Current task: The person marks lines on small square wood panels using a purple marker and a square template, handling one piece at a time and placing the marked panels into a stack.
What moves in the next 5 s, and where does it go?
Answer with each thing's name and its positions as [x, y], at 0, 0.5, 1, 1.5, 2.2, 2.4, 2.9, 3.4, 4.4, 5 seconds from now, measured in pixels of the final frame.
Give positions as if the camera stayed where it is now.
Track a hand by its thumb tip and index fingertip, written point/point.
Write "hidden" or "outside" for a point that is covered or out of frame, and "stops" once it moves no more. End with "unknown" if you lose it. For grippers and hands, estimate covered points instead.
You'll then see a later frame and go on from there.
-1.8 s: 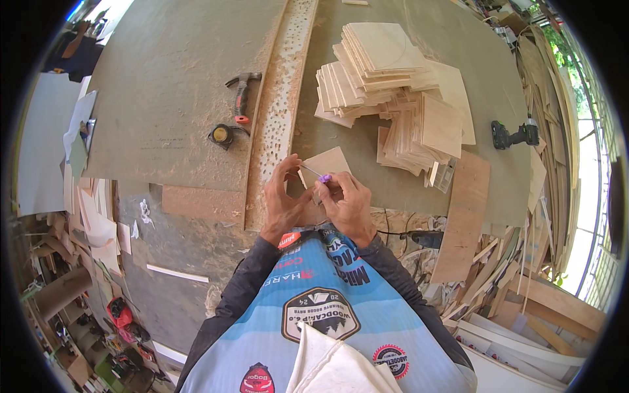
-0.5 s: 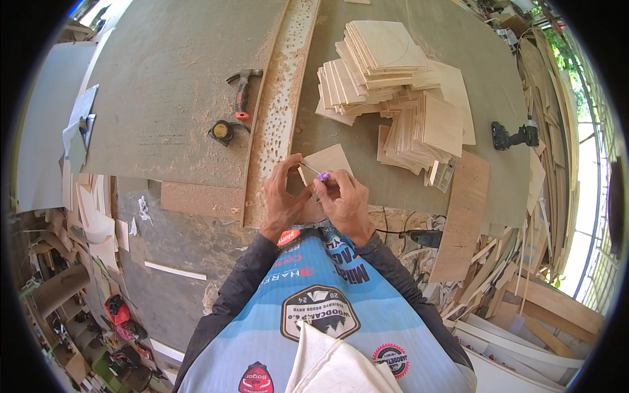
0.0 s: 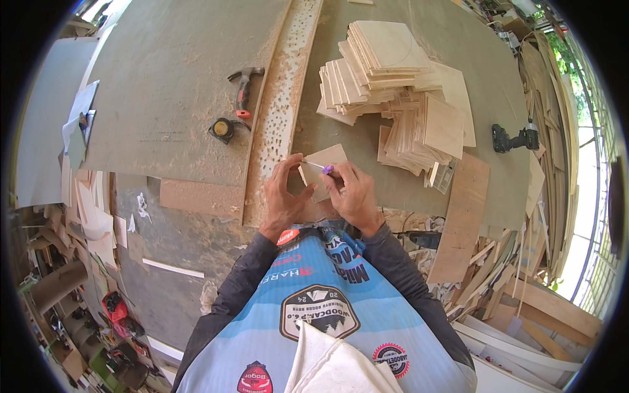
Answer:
purple and metal drawing compass marker: [326, 169] [331, 144] [319, 135] [388, 171] [446, 207] [407, 194] [346, 172] [328, 168] [326, 170] [325, 173]
small square plywood panel: [325, 171] [328, 172] [328, 173] [327, 170] [441, 123] stops
small square plywood panel: hidden hidden hidden hidden [362, 176] [362, 176] [334, 173] [326, 173] stops
left hand: [313, 187]/[300, 155] [313, 186]/[300, 155] [314, 186]/[299, 153] [320, 198]/[304, 146] [380, 152]/[357, 99] [312, 169]/[290, 143] [308, 184]/[297, 154] [310, 178]/[296, 147] [311, 178]/[300, 148] [309, 178]/[301, 151]
right hand: [323, 177]/[330, 171] [331, 152]/[336, 145] [324, 138]/[324, 130] [383, 174]/[391, 166] [438, 207]/[446, 201] [403, 200]/[405, 191] [342, 179]/[346, 170] [324, 175]/[330, 167] [321, 176]/[328, 170] [317, 179]/[325, 174]

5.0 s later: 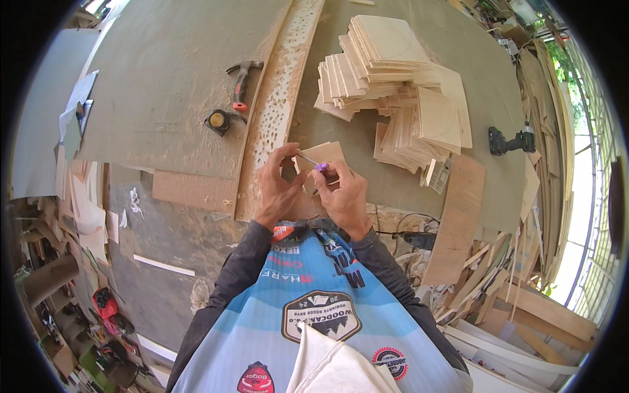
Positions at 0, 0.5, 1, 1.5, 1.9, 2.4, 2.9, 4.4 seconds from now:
purple and metal drawing compass marker: [320, 167] [321, 167] [321, 166] [327, 141] [323, 130] [400, 179] [426, 210] [322, 164]
small square plywood panel: [320, 167] [322, 167] [321, 167] [324, 169] [325, 168] [324, 165] [441, 116] [441, 116]
small square plywood panel: hidden hidden hidden hidden hidden hidden [344, 178] [319, 167]
left hand: [304, 173]/[297, 145] [305, 173]/[298, 146] [306, 173]/[298, 146] [308, 173]/[298, 145] [309, 173]/[298, 143] [317, 193]/[302, 138] [413, 145]/[416, 69] [305, 175]/[298, 146]

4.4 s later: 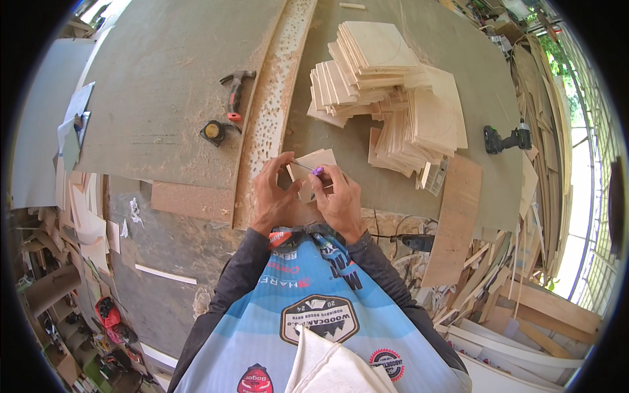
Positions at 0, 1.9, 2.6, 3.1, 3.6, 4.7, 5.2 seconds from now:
purple and metal drawing compass marker: [316, 171] [322, 150] [319, 140] [414, 205] [410, 206] [317, 170] [315, 171]
small square plywood panel: [313, 174] [317, 176] [318, 176] [338, 148] [435, 116] stops
left hand: [300, 182]/[292, 154] [302, 182]/[296, 156] [308, 187]/[292, 150] [328, 179]/[311, 118] [380, 148]/[375, 83] [301, 187]/[291, 156] [301, 187]/[293, 159]
right hand: [312, 177]/[318, 169] [320, 158]/[325, 149] [325, 141]/[323, 134] [405, 204]/[415, 199] [401, 206]/[410, 199] [312, 177]/[319, 167] [310, 176]/[316, 168]

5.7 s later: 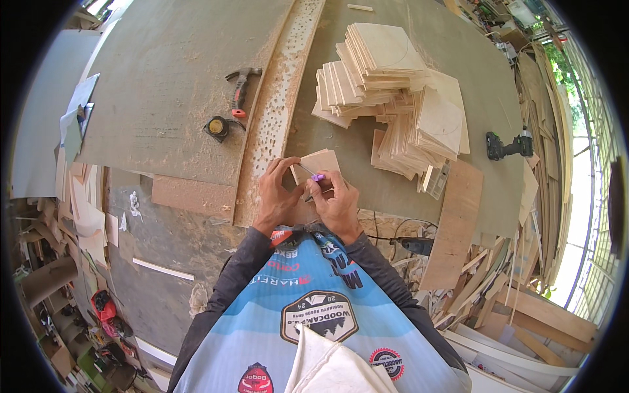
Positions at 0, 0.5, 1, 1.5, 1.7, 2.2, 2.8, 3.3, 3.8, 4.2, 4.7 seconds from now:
purple and metal drawing compass marker: [317, 177] [316, 177] [323, 157] [317, 140] [322, 144] [404, 210] [378, 201] [323, 173] [317, 171] stops
small square plywood panel: [316, 173] [317, 173] [316, 176] [319, 176] [320, 176] [347, 140] [442, 118] stops
left hand: [305, 185]/[299, 161] [304, 185]/[299, 160] [304, 186]/[298, 157] [306, 186]/[294, 152] [312, 192]/[293, 147] [336, 172]/[312, 103] [343, 160]/[330, 112] [303, 185]/[293, 153] [303, 186]/[295, 155] [302, 185]/[297, 157] [302, 184]/[298, 159]
right hand: [310, 182]/[318, 174] [310, 183]/[317, 173] [322, 165]/[326, 157] [321, 143]/[319, 136] [326, 148]/[326, 139] [395, 209]/[402, 204] [370, 202]/[376, 196] [317, 179]/[323, 169] [312, 177]/[318, 167] stops

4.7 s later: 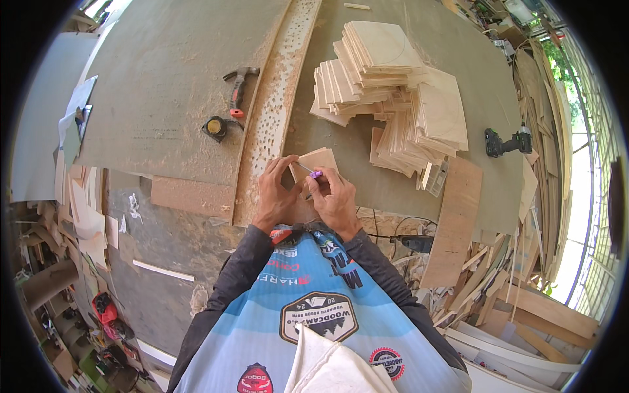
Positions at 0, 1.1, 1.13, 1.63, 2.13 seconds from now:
purple and metal drawing compass marker: [314, 174] [317, 164] [318, 162] [316, 142] [397, 191]
left hand: [301, 183]/[296, 158] [303, 182]/[296, 156] [303, 183]/[296, 156] [306, 186]/[288, 148] [314, 189]/[291, 134]
right hand: [309, 179]/[314, 169] [317, 172]/[319, 164] [317, 169]/[320, 162] [322, 144]/[319, 139] [387, 190]/[395, 183]

